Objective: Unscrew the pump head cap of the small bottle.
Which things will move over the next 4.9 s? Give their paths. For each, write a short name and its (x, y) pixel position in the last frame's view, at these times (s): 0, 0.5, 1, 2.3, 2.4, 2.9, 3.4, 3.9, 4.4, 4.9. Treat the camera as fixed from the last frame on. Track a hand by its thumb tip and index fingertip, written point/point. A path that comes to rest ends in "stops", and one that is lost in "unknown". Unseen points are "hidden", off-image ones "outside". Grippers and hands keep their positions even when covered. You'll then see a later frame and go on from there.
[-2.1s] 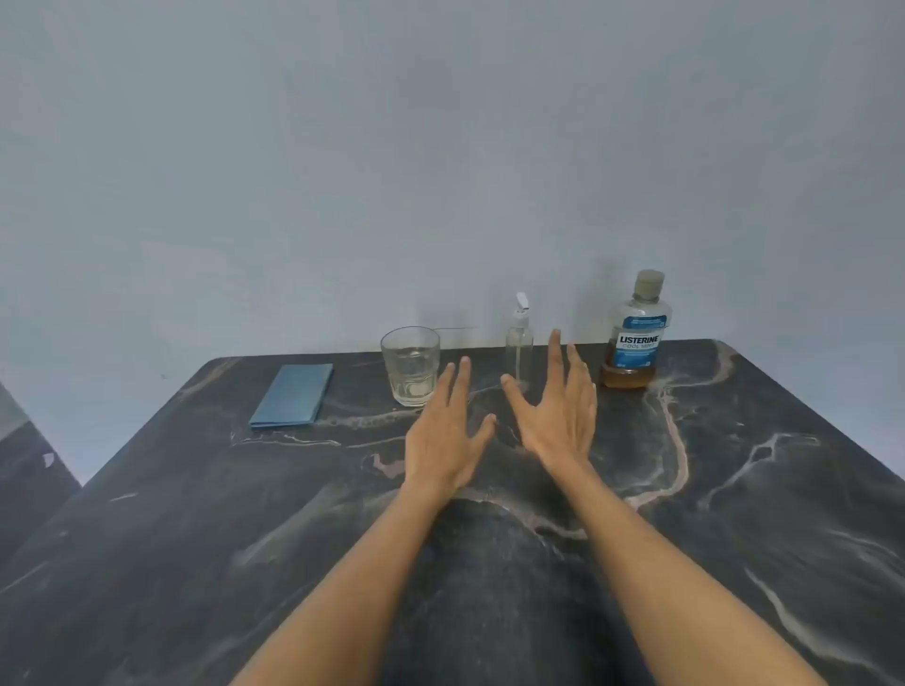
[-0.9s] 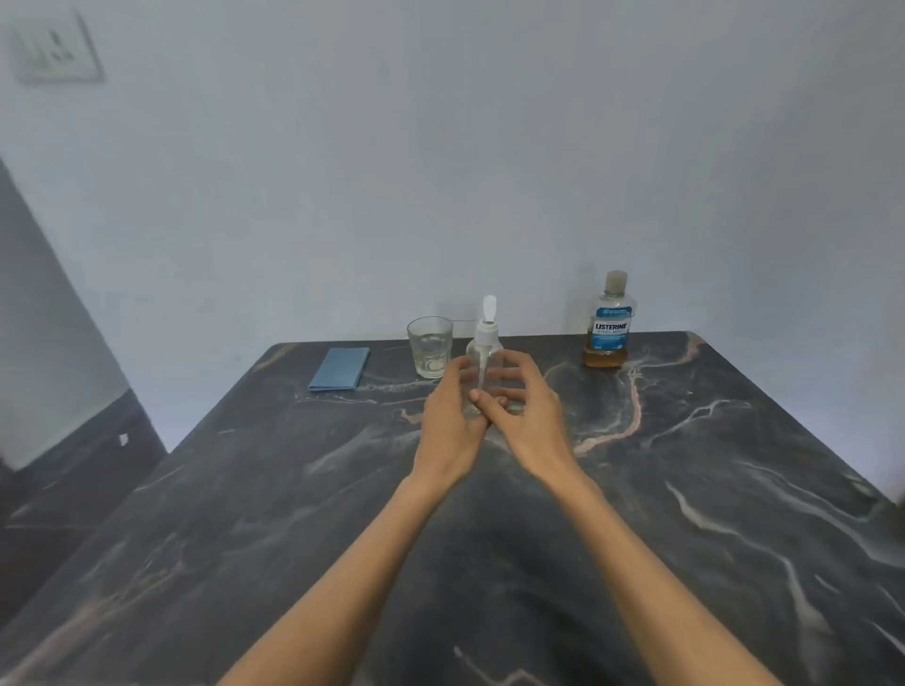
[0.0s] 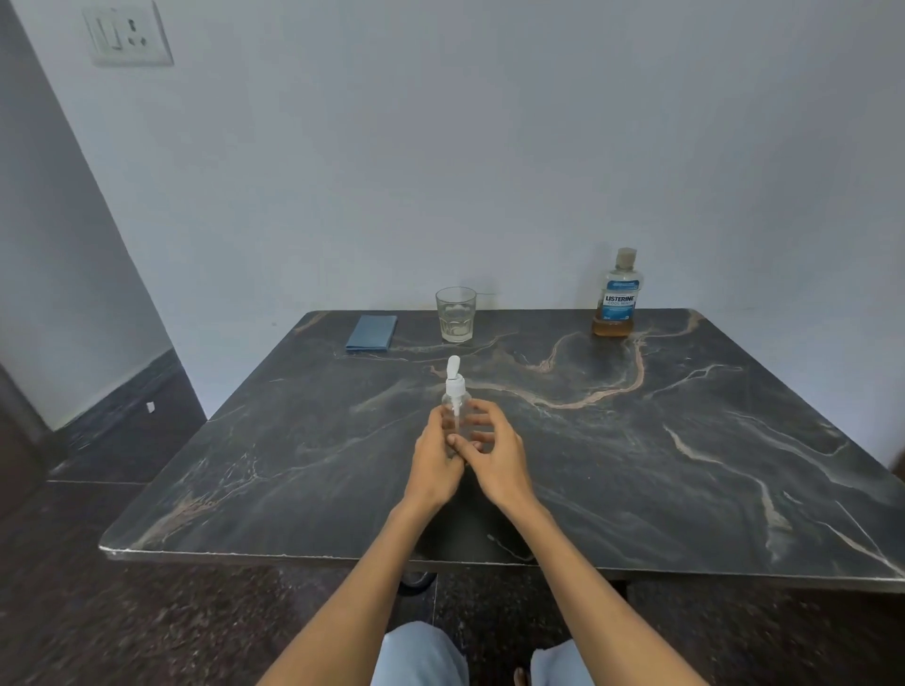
small clear plastic bottle: (457, 424) (451, 421) (452, 420) (447, 417) (447, 414) (451, 406) (454, 403) (451, 411) stops
white pump head with tube: (455, 385) (451, 382) (451, 383) (449, 378) (449, 379) (449, 380) (450, 378) (451, 376) (458, 337) (500, 278)
left hand: (461, 445)/(465, 411) (455, 442)/(457, 413) (456, 446)/(452, 418) (465, 433)/(460, 424) (463, 433)/(461, 422) (464, 419)/(466, 410) (464, 418)/(466, 410) (463, 420)/(465, 415) (462, 445)/(458, 420) (467, 444)/(452, 416)
right hand: (451, 437)/(462, 402) (448, 434)/(461, 399) (454, 439)/(464, 399) (453, 379)/(441, 375) (458, 386)/(444, 371) (420, 383)/(466, 358) (444, 381)/(453, 365) (451, 380)/(450, 369) (468, 340)/(456, 331) (508, 279)/(497, 265)

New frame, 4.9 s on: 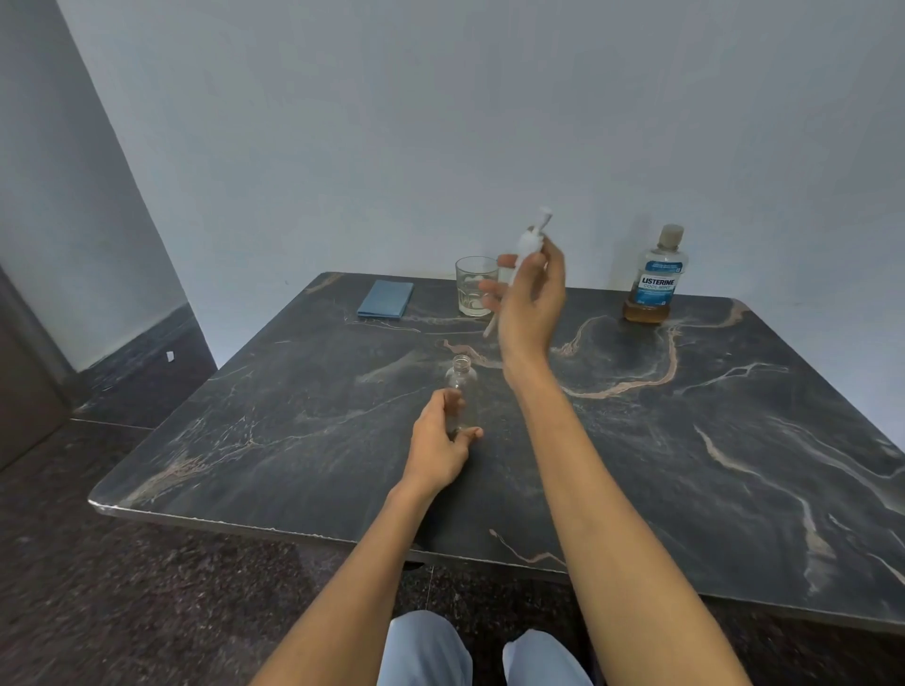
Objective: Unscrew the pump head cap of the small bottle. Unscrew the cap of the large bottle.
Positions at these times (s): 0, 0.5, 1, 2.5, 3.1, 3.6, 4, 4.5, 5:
white pump head with tube: (529, 248) (484, 336) (442, 388) stops
left hand: (476, 428)/(463, 396) (480, 430)/(457, 393) (481, 436)/(460, 400) (486, 429)/(439, 386) (530, 403)/(497, 370) (611, 363)/(582, 330) (647, 311)/(612, 287) (631, 302)/(615, 283) (642, 304)/(630, 285)
right hand: (538, 249)/(527, 232) (497, 346)/(491, 342) (471, 382)/(461, 382) (501, 395)/(506, 374) (617, 406)/(621, 391) (684, 380)/(686, 367) (689, 321)/(702, 304) (669, 301)/(689, 282) (662, 302)/(671, 291)

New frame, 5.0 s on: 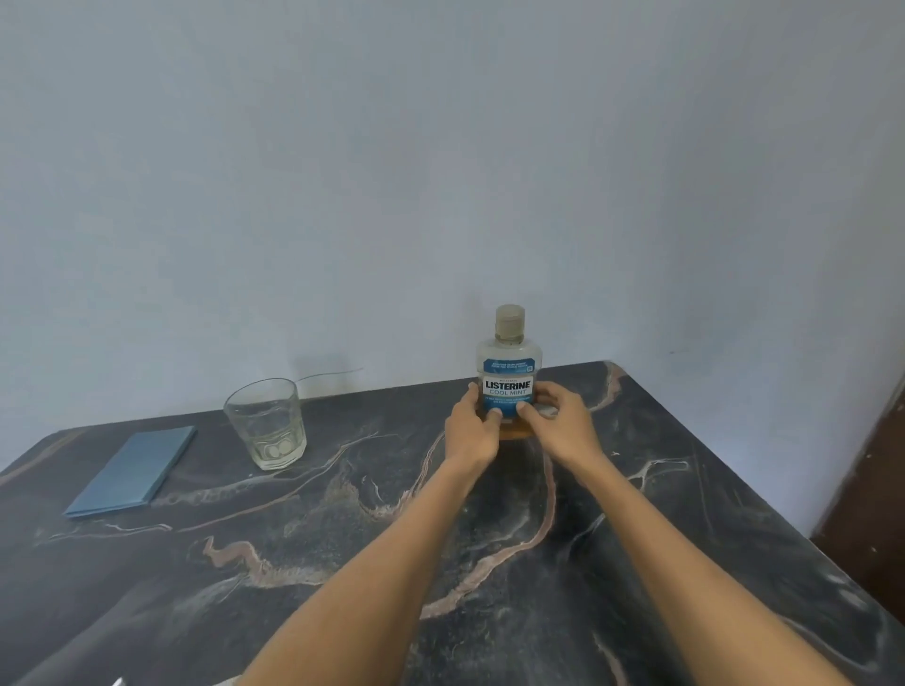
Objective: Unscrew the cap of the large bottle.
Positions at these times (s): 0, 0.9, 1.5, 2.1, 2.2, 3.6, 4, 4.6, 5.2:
Listerine bottle: (508, 388) (551, 650) (548, 664) (549, 664) (549, 662) (530, 660) (542, 660) stops
translucent white screw cap: (509, 322) (552, 526) (551, 555) (551, 553) (551, 551) (568, 623) (566, 614) (562, 599) (562, 584)
left hand: (495, 411)/(478, 383) outside/(509, 620) outside/(512, 642) outside/(530, 625) outside/(526, 620) outside/(529, 625) outside/(532, 627) outside/(525, 612) outside/(530, 619)
right hand: (519, 403)/(529, 382) outside/(580, 612) outside/(583, 627) outside/(611, 651) (635, 685)/(625, 647) (537, 604)/(546, 556) (512, 579)/(553, 537) (529, 590)/(536, 450) (494, 615)/(535, 459)

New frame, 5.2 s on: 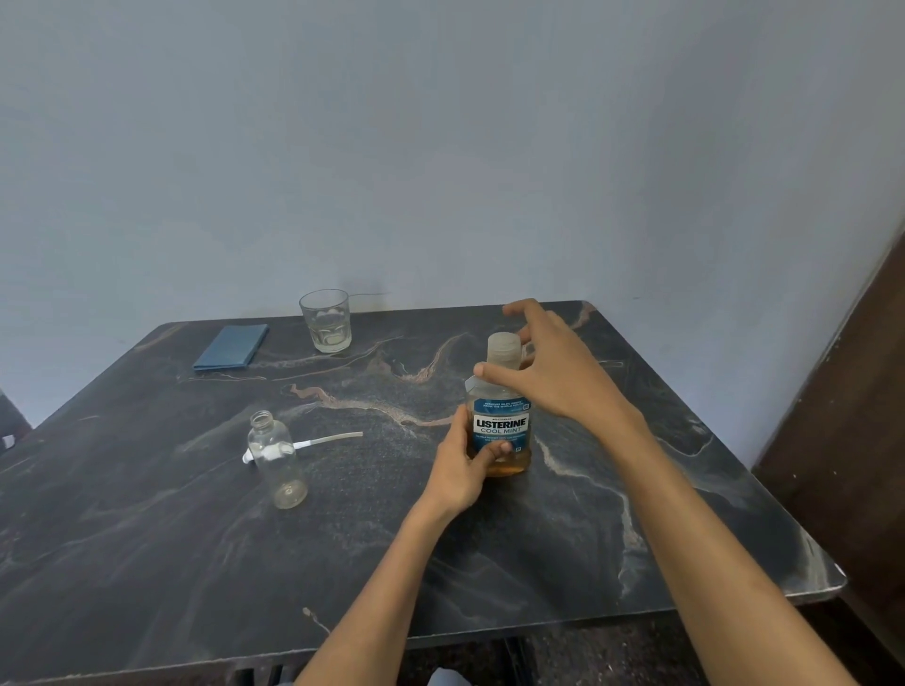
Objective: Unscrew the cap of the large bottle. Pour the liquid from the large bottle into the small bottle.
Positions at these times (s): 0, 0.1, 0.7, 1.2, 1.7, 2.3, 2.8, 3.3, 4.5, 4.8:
translucent white screw cap: (505, 351) (504, 349) (506, 349) (505, 351) (507, 349) (528, 305) (594, 432) (607, 444) stops
left hand: (507, 441)/(494, 405) (506, 440)/(494, 405) (506, 440)/(491, 401) (506, 441)/(493, 401) (507, 441)/(490, 398) (507, 440)/(490, 397) (507, 441)/(495, 400) (506, 441)/(493, 401) (357, 486)/(302, 454) (313, 485)/(212, 460)
right hand: (472, 365)/(501, 305) (483, 365)/(500, 309) (493, 370)/(478, 327) (511, 368)/(472, 340) (516, 365)/(478, 354) (543, 315)/(513, 305) (576, 442)/(588, 410) (598, 453)/(608, 435) (454, 424)/(507, 403) (455, 425)/(507, 404)

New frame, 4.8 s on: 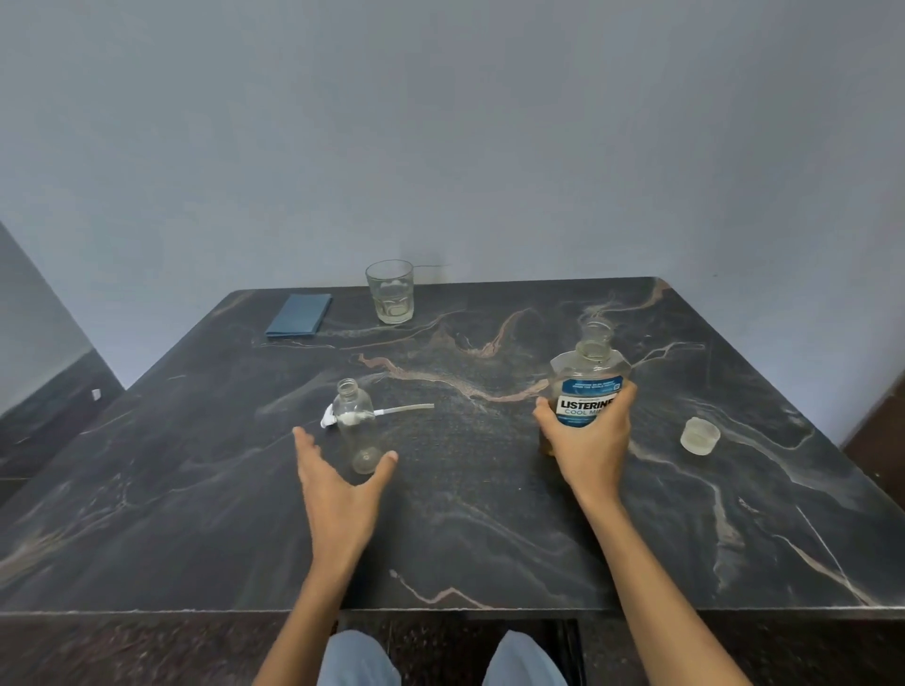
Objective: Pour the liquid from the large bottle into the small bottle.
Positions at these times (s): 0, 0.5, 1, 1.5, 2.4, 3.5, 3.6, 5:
small clear plastic bottle: (358, 427) (409, 421) (455, 423) stops
Listerine bottle: (585, 402) (587, 404) (588, 404) (569, 395) (544, 386) (550, 373) stops
left hand: (393, 453)/(298, 423) (436, 436)/(406, 406) (474, 443)/(444, 404) stops
right hand: (533, 402)/(592, 383) (535, 403)/(595, 383) (535, 404)/(596, 384) (526, 413)/(571, 365) (531, 414)/(542, 357) (537, 397)/(539, 345) (539, 397)/(541, 347) (541, 391)/(538, 340)

